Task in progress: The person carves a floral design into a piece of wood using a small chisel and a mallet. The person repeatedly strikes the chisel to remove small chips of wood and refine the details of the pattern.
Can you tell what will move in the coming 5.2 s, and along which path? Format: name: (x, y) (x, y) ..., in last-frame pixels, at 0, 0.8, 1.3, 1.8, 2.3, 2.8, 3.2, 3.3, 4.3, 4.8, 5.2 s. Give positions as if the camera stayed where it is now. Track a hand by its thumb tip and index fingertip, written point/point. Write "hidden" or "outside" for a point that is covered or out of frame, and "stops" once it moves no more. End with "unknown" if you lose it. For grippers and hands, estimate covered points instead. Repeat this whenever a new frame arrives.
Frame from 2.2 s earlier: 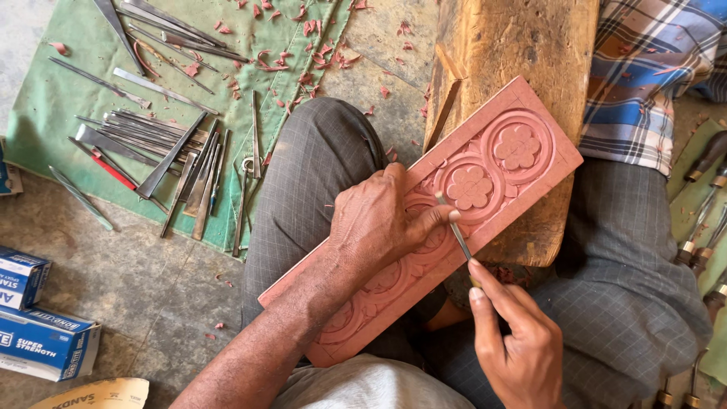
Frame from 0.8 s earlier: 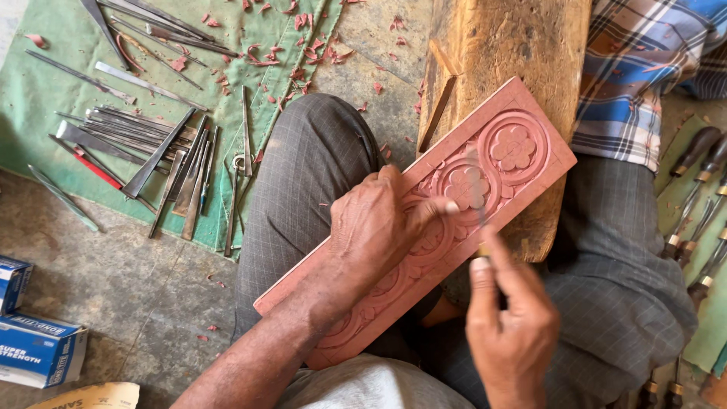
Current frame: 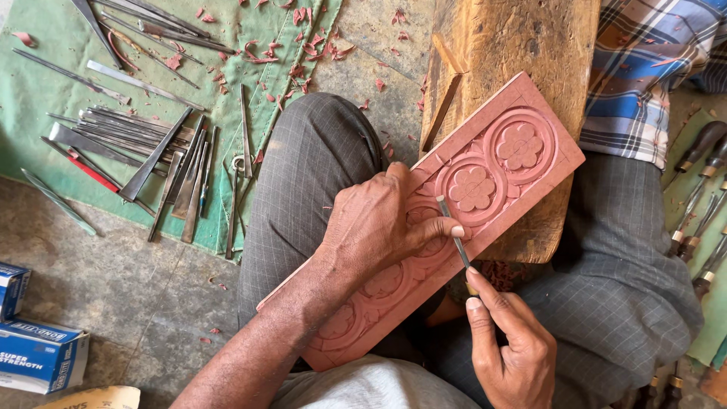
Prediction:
small chisel with dark handle and brass ferrule: (471, 278) (468, 276) (476, 278) (470, 282) (466, 278) (478, 240) (468, 283) (466, 284) (477, 253) (469, 291) (466, 289)
left hand: (461, 235)/(399, 198) (460, 230)/(398, 197) (466, 247)/(401, 205) (460, 236)/(401, 202) (460, 227)/(401, 200) (456, 218)/(400, 199) (461, 238)/(401, 207) (462, 239)/(402, 206) (454, 214)/(403, 201) (456, 213)/(405, 206) (467, 240)/(404, 207)
right hand: (473, 300)/(475, 269) (470, 296)/(471, 265) (474, 298)/(481, 267) (471, 306)/(474, 274) (465, 300)/(469, 269) (478, 267)/(485, 235) (467, 305)/(473, 274) (466, 305)/(472, 274) (473, 280)/(482, 247) (467, 315)/(475, 283) (467, 311)/(473, 279)

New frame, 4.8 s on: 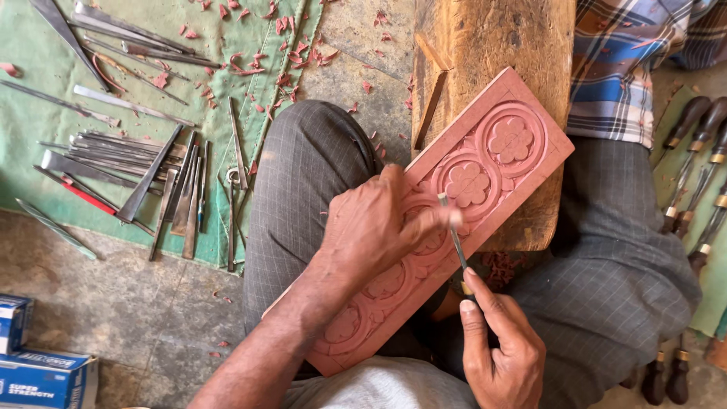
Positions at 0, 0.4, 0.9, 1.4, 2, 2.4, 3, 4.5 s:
small chisel with dark handle and brass ferrule: (467, 278) (464, 277) (464, 276) (465, 275) (466, 261) (489, 219) (466, 276) (464, 271)
left hand: (447, 203)/(397, 200) (461, 229)/(396, 201) (459, 221)/(399, 199) (460, 221)/(400, 202) (462, 209)/(405, 202) (459, 206)/(398, 200) (465, 233)/(401, 207) (464, 234)/(401, 200)
right hand: (467, 302)/(472, 270) (467, 298)/(470, 267) (464, 296)/(467, 265) (467, 298)/(470, 264) (465, 282)/(468, 253) (489, 243)/(493, 211) (466, 299)/(469, 266) (463, 297)/(468, 263)

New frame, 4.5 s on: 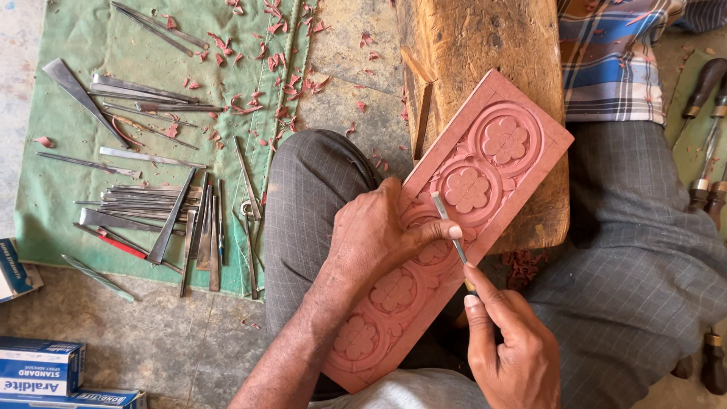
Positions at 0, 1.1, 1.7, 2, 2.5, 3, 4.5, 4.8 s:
small chisel with dark handle and brass ferrule: (468, 275) (472, 249) (464, 266) (467, 264) (468, 258) (466, 257) (467, 269) (469, 271)
left hand: (460, 239)/(397, 211) (456, 208)/(399, 207) (463, 225)/(404, 204) (459, 222)/(403, 207) (457, 213)/(399, 210) (456, 214)/(399, 213) (460, 234)/(401, 205) (458, 233)/(403, 207)
right hand: (469, 301)/(471, 266) (477, 270)/(478, 236) (467, 290)/(468, 256) (468, 288)/(469, 255) (465, 275)/(469, 244) (468, 279)/(469, 249) (468, 294)/(468, 260) (471, 296)/(471, 260)

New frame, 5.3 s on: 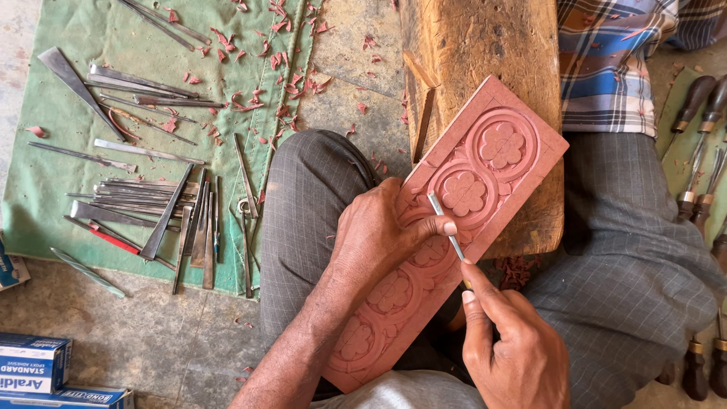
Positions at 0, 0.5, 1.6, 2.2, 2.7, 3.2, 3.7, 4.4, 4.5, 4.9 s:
small chisel with dark handle and brass ferrule: (466, 272) (465, 257) (468, 257) (468, 264) (470, 257) (486, 269) (469, 272) (465, 257) stops
left hand: (457, 232)/(404, 210) (453, 216)/(399, 212) (455, 214)/(400, 214) (459, 227)/(401, 214) (457, 216)/(396, 218) (460, 247)/(406, 212) (459, 236)/(403, 212) (456, 220)/(402, 211) stops
right hand: (462, 292)/(466, 261) (465, 283)/(467, 251) (467, 276)/(471, 244) (467, 285)/(470, 253) (468, 278)/(472, 249) (489, 291)/(496, 253) (466, 296)/(469, 263) (462, 281)/(468, 249) (464, 281)/(469, 250) (463, 275)/(471, 243)

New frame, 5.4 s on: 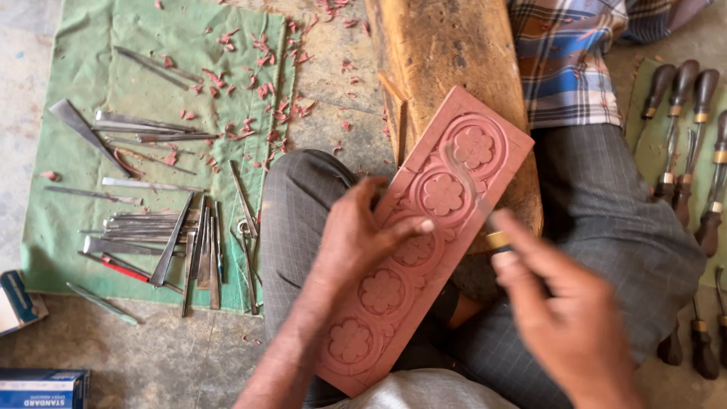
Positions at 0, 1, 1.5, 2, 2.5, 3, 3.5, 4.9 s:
pink carved wooden panel: (412, 243) (399, 232) (399, 232) (398, 216) (396, 192) (394, 177) (395, 177) (394, 171)
small chisel with dark handle and brass ferrule: (493, 231) (710, 281) (679, 272) (647, 264) (614, 255) (480, 281) (420, 305) (408, 298)
left hand: (430, 222)/(382, 191) (223, 190)/(244, 213) (247, 329)/(259, 337) (362, 377)/(258, 310) (368, 331)/(271, 270) (343, 314)/(245, 259) (376, 282)/(267, 238) (375, 261)/(282, 223)
right hand: (502, 263)/(504, 222) (691, 307)/(668, 317) (643, 295)/(634, 292) (629, 283)/(629, 274) (598, 284)/(615, 258) (484, 306)/(486, 271) (432, 327)/(421, 293) (425, 315)/(405, 289)

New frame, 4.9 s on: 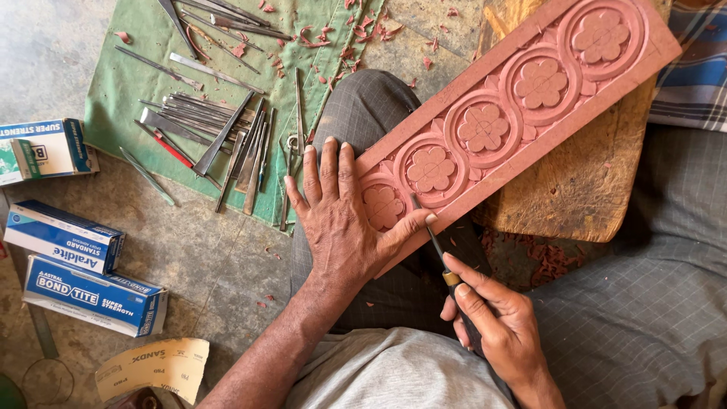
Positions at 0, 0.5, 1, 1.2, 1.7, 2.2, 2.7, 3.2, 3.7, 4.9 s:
small chisel with dark handle and brass ferrule: (448, 269) (453, 273) (452, 264) (459, 270) (456, 261) (465, 267) (445, 272) (430, 280) (507, 293) (526, 286)
left hand: (428, 218)/(344, 148) (431, 222)/(341, 148) (429, 217)/(343, 148) (431, 222)/(344, 148) (428, 217)/(343, 147) (436, 228)/(341, 146) (429, 215)/(340, 146) (410, 206)/(344, 143) (379, 174)/(308, 128) (413, 320)/(397, 257)
right hand: (461, 292)/(448, 259) (468, 293)/(454, 261) (469, 285)/(453, 255) (475, 289)/(458, 258) (471, 280)/(455, 250) (468, 294)/(464, 258) (443, 300)/(444, 261) (427, 317)/(447, 252) (507, 320)/(510, 276) (516, 311)/(531, 272)

